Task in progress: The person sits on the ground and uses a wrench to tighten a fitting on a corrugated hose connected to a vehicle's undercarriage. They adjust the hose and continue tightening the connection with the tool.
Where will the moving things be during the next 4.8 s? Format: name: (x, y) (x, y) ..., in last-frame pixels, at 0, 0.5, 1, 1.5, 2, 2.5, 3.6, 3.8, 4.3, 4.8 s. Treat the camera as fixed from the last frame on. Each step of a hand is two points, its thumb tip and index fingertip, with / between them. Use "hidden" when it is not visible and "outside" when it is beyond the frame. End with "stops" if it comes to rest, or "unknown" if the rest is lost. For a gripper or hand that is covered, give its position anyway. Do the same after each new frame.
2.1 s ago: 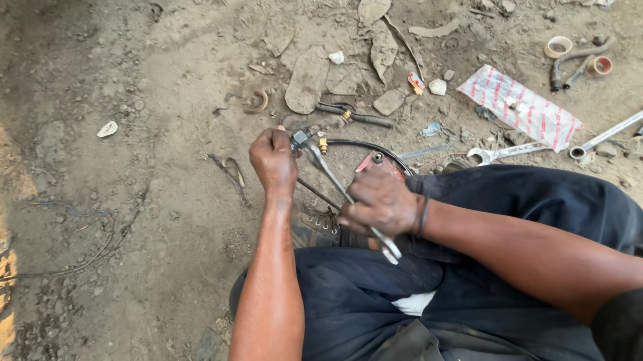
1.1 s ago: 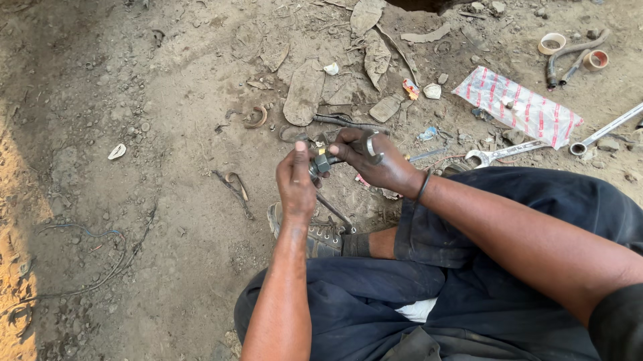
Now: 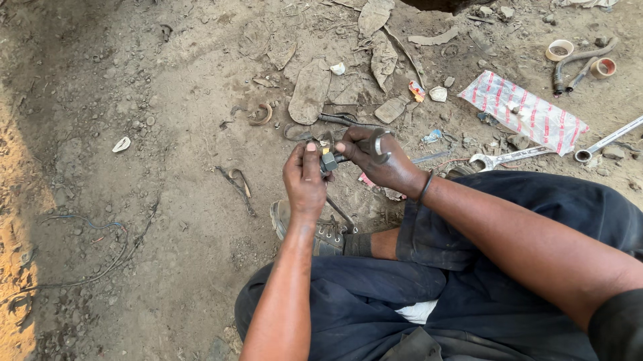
double open-end wrench: (378, 145) (394, 129) (360, 131) (344, 195) (378, 176) (376, 158) (369, 190) stops
offset ring spanner: (332, 203) (336, 207) (334, 205) (328, 200) (322, 198) (322, 200) (325, 211) (323, 208) (336, 213) (347, 223)
short grey hose piece with brass end: (342, 157) (362, 154) (353, 148) (345, 143) (312, 184) (312, 184) (301, 139) (328, 167) (343, 188) (354, 161)
grey hex nut: (328, 161) (332, 157) (324, 152) (316, 148) (334, 187) hidden (272, 112) (291, 148) (337, 160) (346, 165)
silver threaded union fitting: hidden hidden hidden hidden (300, 155) (297, 162) (287, 177) (288, 173) (316, 185) (329, 192)
left hand: (309, 145)/(321, 153) (313, 142)/(324, 153) (304, 145)/(318, 150) (295, 136)/(306, 135) (284, 138)/(296, 143) (284, 142)/(302, 153) (296, 156)/(293, 151) (301, 155)/(302, 143) (335, 172)/(338, 165) (342, 178)/(341, 164)
right hand: (336, 147)/(347, 153) (375, 119)/(374, 146) (320, 135)/(346, 159) (354, 222)/(352, 213) (356, 179)/(368, 174) (371, 170)/(374, 168) (341, 156)/(335, 144) (358, 181)/(350, 169) (346, 175)/(334, 140) (345, 182)/(347, 156)

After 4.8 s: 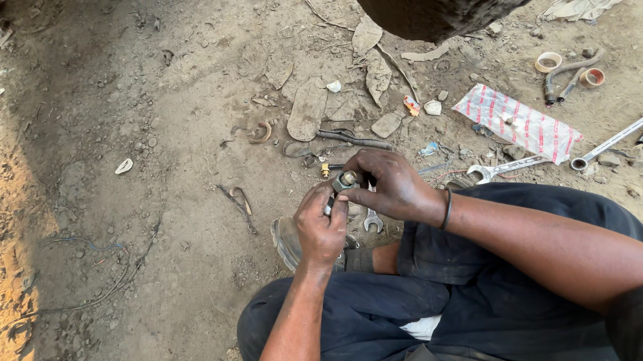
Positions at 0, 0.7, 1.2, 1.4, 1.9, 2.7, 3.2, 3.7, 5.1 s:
offset ring spanner: (348, 239) (346, 237) (339, 230) (332, 227) (324, 225) (322, 224) (320, 224) (323, 220) (333, 217)
short grey hose piece with brass end: (350, 180) (348, 177) (342, 175) (331, 195) (339, 176) (338, 170) (389, 145) (404, 166) hidden
grey hex nut: (345, 182) (343, 182) (333, 178) (320, 177) (313, 178) (300, 177) (369, 152) (388, 174) (334, 167)
silver threaded union fitting: (329, 209) (326, 208) (317, 203) (307, 201) (298, 191) (290, 189) (295, 188) (300, 187) (322, 183)
left hand: (341, 194)/(339, 181) (344, 191)/(340, 187) (338, 191)/(337, 182) (327, 188)/(323, 172) (323, 187)/(307, 159) (309, 175)/(305, 171) (288, 177)/(298, 177) (289, 184)/(305, 169) (318, 181)/(324, 173)
right hand: (344, 198)/(345, 172) (352, 166)/(355, 165) (350, 190)/(337, 178) (333, 211)/(329, 198) (341, 185)/(341, 181) (344, 178)/(360, 186) (397, 147)/(402, 146) (420, 164)/(415, 165) (340, 164)/(339, 164)

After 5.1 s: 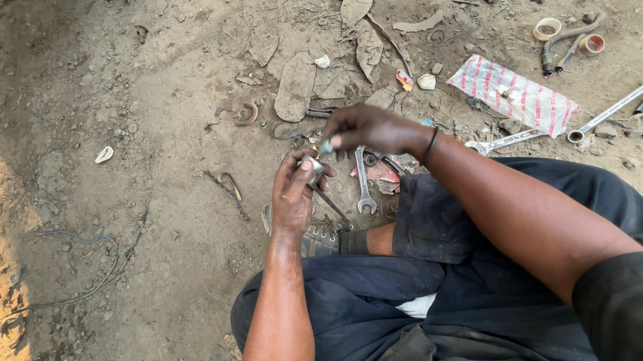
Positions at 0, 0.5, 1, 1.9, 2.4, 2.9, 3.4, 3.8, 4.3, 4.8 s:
offset ring spanner: (327, 200) (305, 177) (321, 196) stops
grey hex nut: (325, 147) (365, 133) hidden hidden (340, 156) (312, 160) (307, 154) (311, 124) (261, 76) (233, 48)
silver threaded union fitting: (313, 165) (353, 139) hidden hidden hidden hidden hidden hidden hidden hidden
left hand: (309, 163)/(315, 155) (364, 144)/(351, 133) (361, 198)/(363, 193) (365, 189)/(361, 184) (344, 160)/(338, 148) (317, 163)/(311, 150) (303, 147)/(303, 155) (87, 19)/outside outside outside
right hand: (332, 144)/(331, 145) (367, 131)/(358, 130) (364, 157)/(372, 159) (370, 165)/(367, 160) (342, 144)/(344, 149) (334, 149)/(322, 155) (307, 163)/(305, 153) (314, 129)/(311, 126) (268, 81)/(266, 84) (237, 66)/(230, 43)

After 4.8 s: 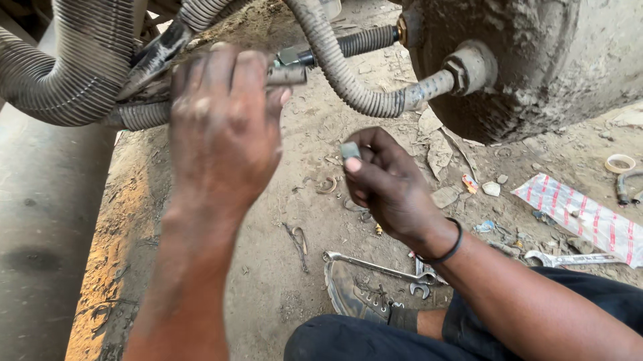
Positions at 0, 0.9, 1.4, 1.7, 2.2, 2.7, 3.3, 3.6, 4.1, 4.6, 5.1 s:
grey hex nut: (350, 152) (330, 144) (324, 84) (324, 69) (331, 71) (340, 61) (340, 65) (341, 68) (332, 68) (315, 65) (291, 71)
long corrugated vehicle hose: (156, 113) (160, 121) (144, 114) (163, 115) (170, 114) (173, 110) (174, 109) (176, 106) (179, 105) (171, 111) (161, 118)
left hand: (279, 88)/(255, 71) (308, 104)/(284, 120) (255, 83)/(276, 63) (276, 81)/(283, 64) (275, 84)/(287, 69) (283, 78)/(293, 61) (278, 82)/(300, 62) (267, 89)/(297, 63) (271, 94)/(297, 68) (269, 84)/(286, 60) (262, 84)/(275, 66)
right hand: (351, 163)/(348, 148) (324, 159)/(333, 136) (320, 101)/(326, 76) (319, 88)/(331, 54) (324, 92)/(330, 57) (338, 88)/(341, 93) (328, 92)/(339, 80) (327, 94)/(333, 81) (320, 88)/(332, 93) (318, 72)/(303, 94) (287, 89)/(286, 63)

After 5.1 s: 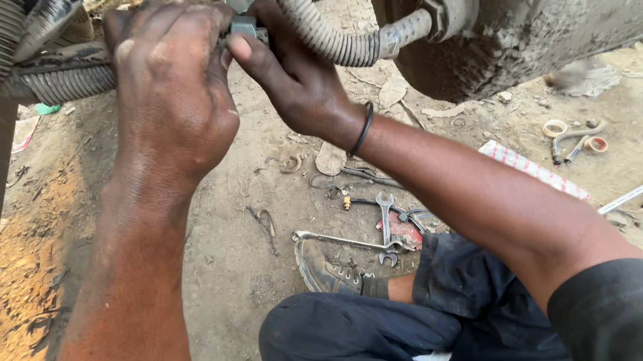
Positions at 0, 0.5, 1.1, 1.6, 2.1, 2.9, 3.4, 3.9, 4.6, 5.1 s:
grey hex nut: (243, 27) (242, 28) (244, 32) (225, 37) (220, 36) (220, 39) (232, 35) (238, 42) (206, 43) hidden
long corrugated vehicle hose: (78, 82) (83, 81) (89, 75) (71, 82) (67, 81) (65, 82) (81, 81) (82, 79) hidden hidden
brass ferrule ring: hidden hidden (334, 163) (365, 179) (375, 180) (372, 181) (364, 180) (298, 57) (234, 38) hidden
left hand: (208, 41)/(222, 17) (221, 72)/outside (255, 58)/(241, 7) (229, 73)/(228, 14) (224, 73)/(227, 14) (223, 68)/(221, 19) (239, 56)/(228, 15) (240, 55)/(238, 20) (235, 52)/(220, 35) unknown
right hand: (239, 46)/(236, 18) (252, 54)/(253, 14) (329, 139)/(325, 153) (369, 170)/(353, 177) (376, 171)/(366, 180) (379, 170)/(368, 175) (372, 179)/(359, 176) (288, 66)/(290, 47) (236, 70)/(238, 34) (214, 95)/(221, 85)

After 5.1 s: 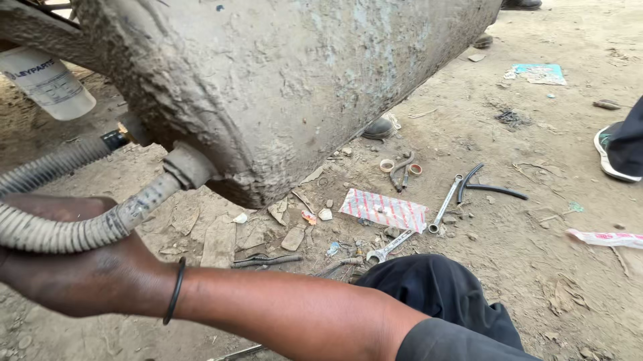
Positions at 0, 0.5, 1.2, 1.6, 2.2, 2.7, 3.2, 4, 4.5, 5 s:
brass ferrule ring: hidden hidden (14, 210) (15, 211) (16, 212) (13, 212) (14, 210) (14, 196) hidden hidden
small brass tube insert: hidden hidden (180, 272) (134, 240) (38, 201) (34, 203) (44, 199) hidden hidden hidden
right hand: (1, 275)/(15, 255) (105, 242)/(108, 239) (190, 268)/(176, 273) (146, 238)/(134, 229) (65, 194)/(69, 195) (63, 195)/(57, 194) (54, 193)/(65, 200) (118, 240)/(110, 218) (306, 302)/(304, 299) (307, 303)/(304, 295)

